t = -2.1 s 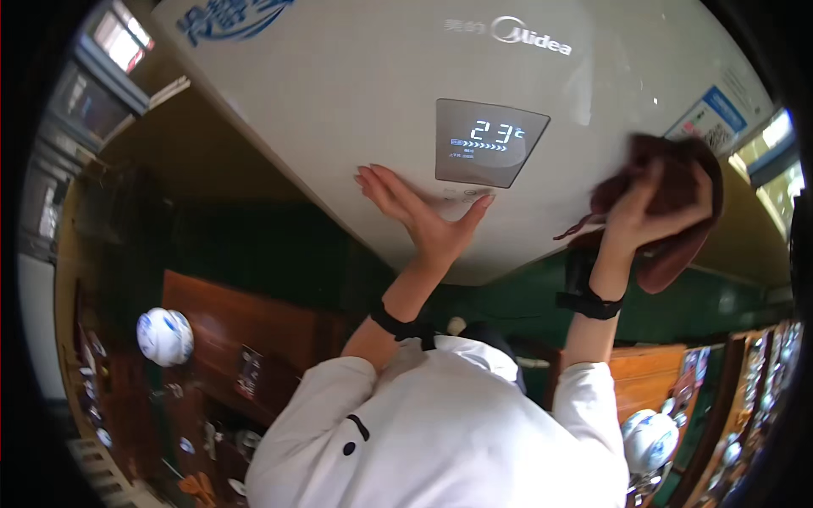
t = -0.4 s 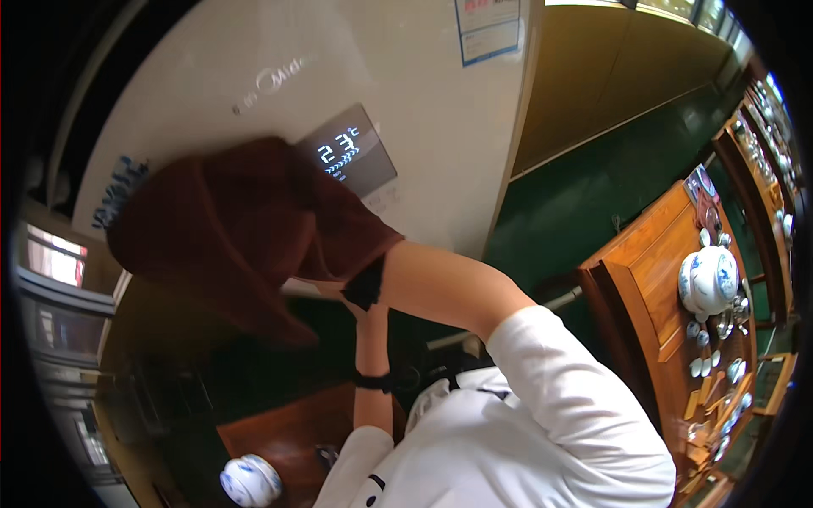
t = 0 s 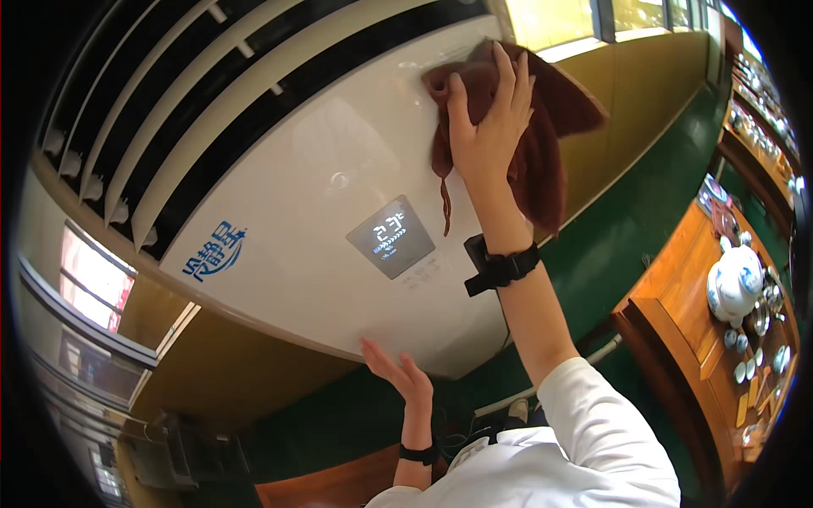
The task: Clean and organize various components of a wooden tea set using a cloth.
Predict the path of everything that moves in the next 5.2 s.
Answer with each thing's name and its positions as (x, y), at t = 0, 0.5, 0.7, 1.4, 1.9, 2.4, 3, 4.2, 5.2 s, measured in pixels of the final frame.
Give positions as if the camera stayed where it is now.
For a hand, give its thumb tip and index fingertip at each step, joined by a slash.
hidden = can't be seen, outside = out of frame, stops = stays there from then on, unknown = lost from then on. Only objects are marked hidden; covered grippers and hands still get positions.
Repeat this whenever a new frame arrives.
dark red cloth: (527, 127) (527, 324) (571, 379) (694, 422) (705, 426) (712, 420) (717, 430) hidden hidden
left hand: (406, 350)/(370, 338) (502, 348)/(477, 317) (568, 374)/(570, 352) (678, 410)/(691, 397) (702, 422)/(708, 405) (708, 411)/(712, 396) (713, 422)/(718, 406) (728, 439)/(731, 435) (717, 479)/(722, 465)
right hand: (442, 85)/(493, 47) (520, 309)/(522, 293) (579, 382)/(581, 357) (703, 428)/(711, 419) (704, 437)/(712, 432) (710, 435)/(719, 429) (713, 448)/(723, 441) unknown

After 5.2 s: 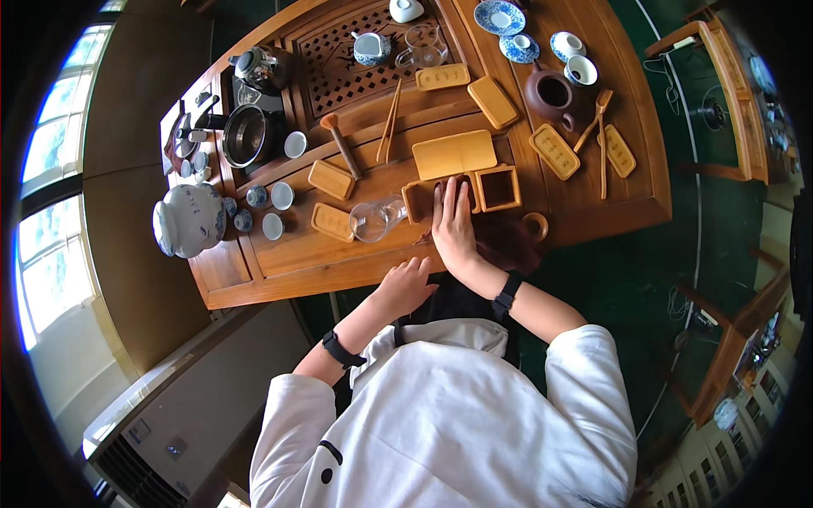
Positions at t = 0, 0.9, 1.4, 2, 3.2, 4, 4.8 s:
dark red cloth: (498, 239) (446, 249) (453, 281) (367, 286) (388, 318) hidden hidden
left hand: (437, 287)/(427, 264) (457, 287)/(445, 266) (455, 299)/(461, 279) (350, 316)/(361, 293) (385, 310)/(385, 293) (355, 279)/(353, 265) (371, 273)/(371, 261)
right hand: (444, 215)/(443, 187) (453, 252)/(450, 238) (478, 289)/(470, 263) (720, 261)/(719, 251) (565, 316)/(563, 309) (498, 321)/(493, 310) (514, 313)/(510, 300)

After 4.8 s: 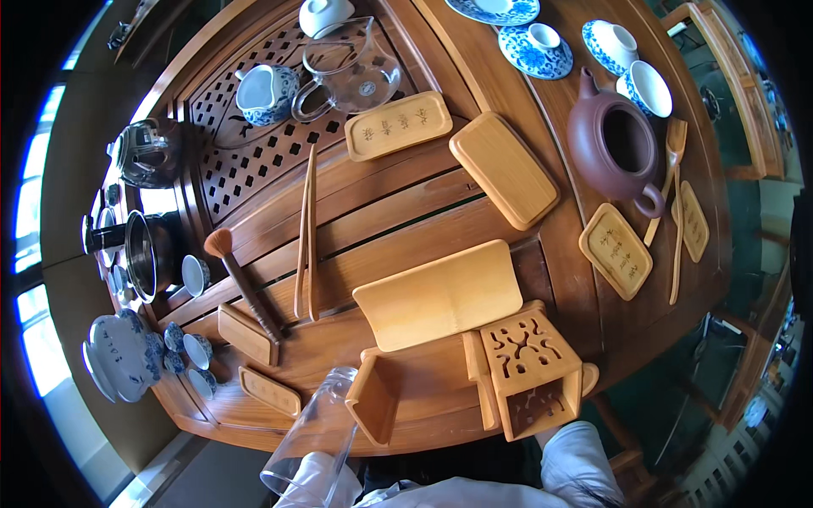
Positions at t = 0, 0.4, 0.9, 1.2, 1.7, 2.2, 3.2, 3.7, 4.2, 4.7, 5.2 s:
dark red cloth: hidden hidden (369, 408) (326, 427) (325, 415) (374, 429) (378, 440) (425, 422) (445, 426) (395, 430) (413, 454)
inscribed bamboo coaster: (691, 221) (691, 221) (691, 221) (691, 221) (691, 221) (698, 208) (437, 476) (466, 402) (439, 439) (443, 427) (454, 436)
left hand: (349, 380)/(347, 364) (360, 386)/(358, 370) (368, 404)/(362, 391) (324, 448)/(313, 431) (298, 447)/(290, 418) (374, 438)/(361, 417) (397, 439)/(369, 445) (484, 438)/(449, 425) (443, 431)/(440, 437) (371, 430)/(368, 413) (434, 452)/(416, 468)
right hand: (527, 397)/(521, 383) (552, 368)/(545, 355) (513, 354)/(503, 341) (623, 350)/(625, 344) (685, 218)/(722, 182) (686, 205)/(716, 188) (453, 472)/(443, 427) (472, 361)/(431, 340) (455, 424)/(410, 382) (462, 397)/(436, 371) (426, 415)/(412, 393)

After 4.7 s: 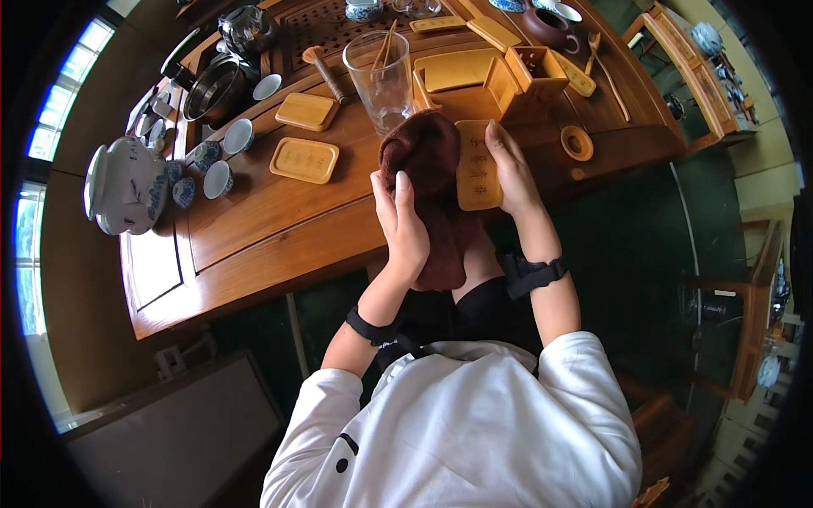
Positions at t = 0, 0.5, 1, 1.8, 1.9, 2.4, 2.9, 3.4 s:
dark red cloth: (429, 190) (456, 164) (443, 182) (445, 213) (442, 212) (425, 214) (433, 212) (435, 211)
inscribed bamboo coaster: (479, 165) (492, 202) (488, 198) (481, 191) (480, 190) (474, 184) (479, 189) (475, 182)
left hand: (408, 172)/(405, 169) (473, 196)/(460, 184) (482, 202)/(448, 170) (422, 177)/(409, 180) (414, 171)/(408, 175) (402, 168)/(405, 151) (440, 180)/(435, 167) (448, 189)/(431, 156)
right hand: (490, 124)/(467, 127) (463, 145)/(446, 154) (479, 153)/(439, 148) (463, 177)/(443, 144) (465, 176)/(445, 152) (468, 170)/(452, 162) (462, 172)/(453, 166) (470, 156)/(458, 157)

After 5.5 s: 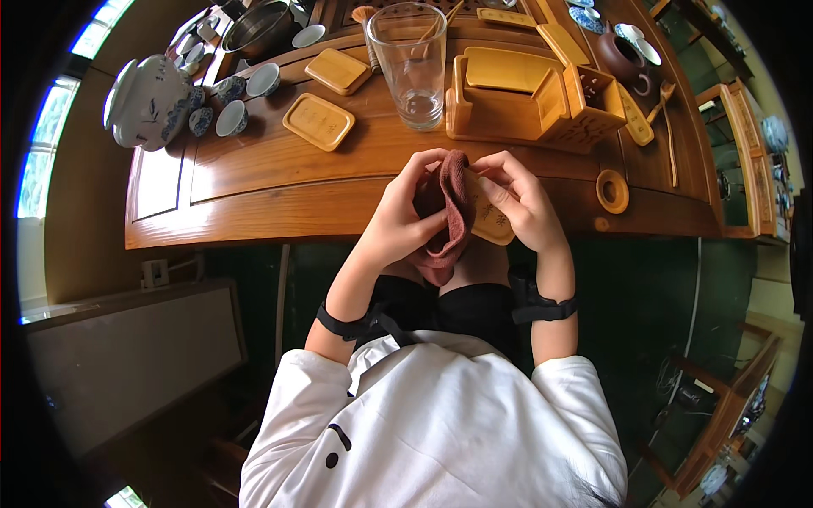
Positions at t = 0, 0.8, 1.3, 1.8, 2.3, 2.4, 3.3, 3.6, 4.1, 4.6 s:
dark red cloth: (445, 216) (435, 207) (436, 208) (432, 212) (438, 211) (440, 214) (445, 214) (432, 215) (428, 216) (435, 214)
inscribed bamboo coaster: (488, 210) (474, 168) (472, 177) (472, 178) (477, 173) (481, 172) (469, 163) (456, 168) (456, 176) (476, 166)
left hand: (456, 209)/(451, 154) (437, 186)/(428, 142) (428, 180)/(430, 166) (440, 195)/(438, 153) (428, 180)/(432, 172) (427, 185)/(433, 176) (440, 188)/(444, 172) (435, 194)/(435, 178) (418, 189)/(422, 170) (438, 196)/(440, 177)
right hand: (481, 180)/(473, 170) (493, 168)/(496, 144) (485, 180)/(483, 155) (485, 182)/(488, 141) (490, 178)/(498, 130) (505, 162)/(512, 137) (474, 197)/(491, 144) (480, 180)/(479, 142) (468, 193)/(469, 145) (513, 163)/(521, 135)

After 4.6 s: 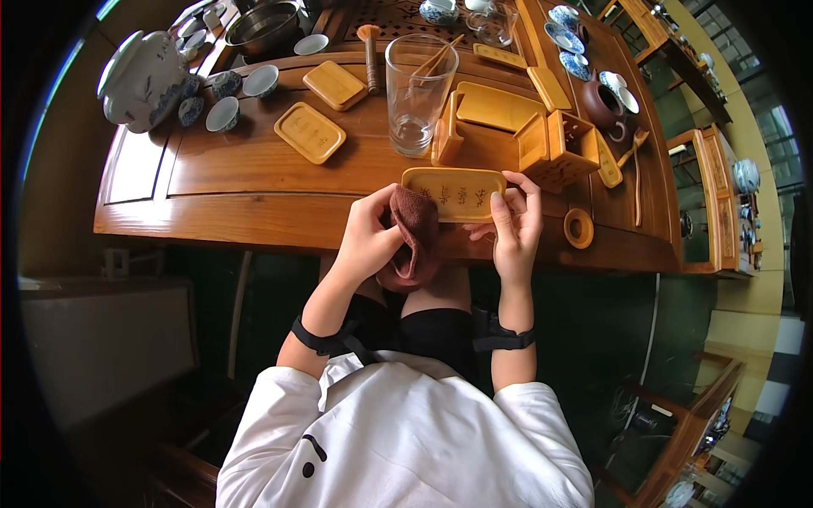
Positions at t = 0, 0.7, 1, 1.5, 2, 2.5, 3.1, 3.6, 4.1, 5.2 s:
inscribed bamboo coaster: (455, 196) (456, 196) (463, 198) (457, 201) (442, 202) (433, 218) (486, 190) (510, 106) (497, 118) (481, 141)
left hand: (415, 220)/(419, 202) (409, 212)/(411, 196) (420, 227)/(419, 210) (412, 220)/(412, 203) (413, 225)/(415, 204) (404, 214)/(407, 191) (414, 211)/(413, 192) stops
right hand: (490, 196)/(499, 171) (473, 204)/(480, 174) (489, 201)/(519, 165) (467, 209)/(481, 162) (443, 222)/(465, 159) (441, 244)/(445, 176) (492, 234)/(499, 156) (525, 139)/(510, 75) (517, 150)/(500, 95) (504, 175)/(485, 124)

